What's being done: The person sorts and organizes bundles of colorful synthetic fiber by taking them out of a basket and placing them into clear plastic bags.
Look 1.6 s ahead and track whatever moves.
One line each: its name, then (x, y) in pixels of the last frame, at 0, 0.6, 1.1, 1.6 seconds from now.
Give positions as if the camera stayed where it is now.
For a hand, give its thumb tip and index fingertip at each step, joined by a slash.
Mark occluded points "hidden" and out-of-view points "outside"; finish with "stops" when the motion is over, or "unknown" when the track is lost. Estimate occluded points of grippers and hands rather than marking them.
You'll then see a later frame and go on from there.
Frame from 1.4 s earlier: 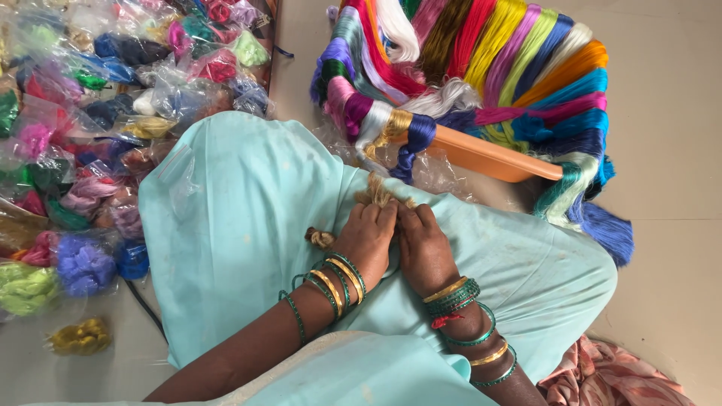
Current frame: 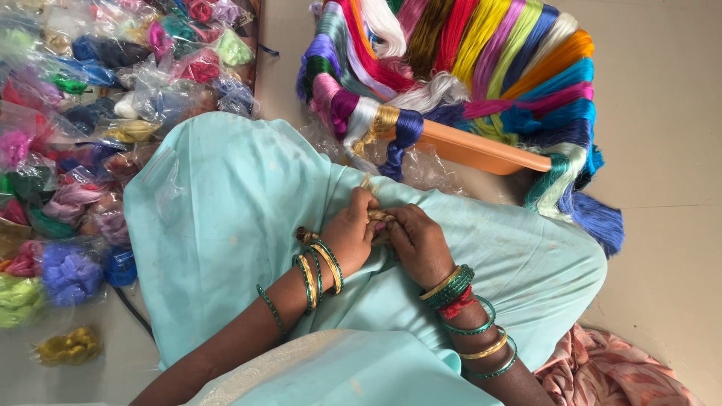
left hand: (374, 222)/(371, 204) (375, 216)/(368, 217) (375, 214)/(382, 215) (382, 223)/(368, 190)
right hand: (393, 224)/(385, 214) (391, 224)/(381, 210) (393, 224)/(395, 210) (408, 228)/(402, 207)

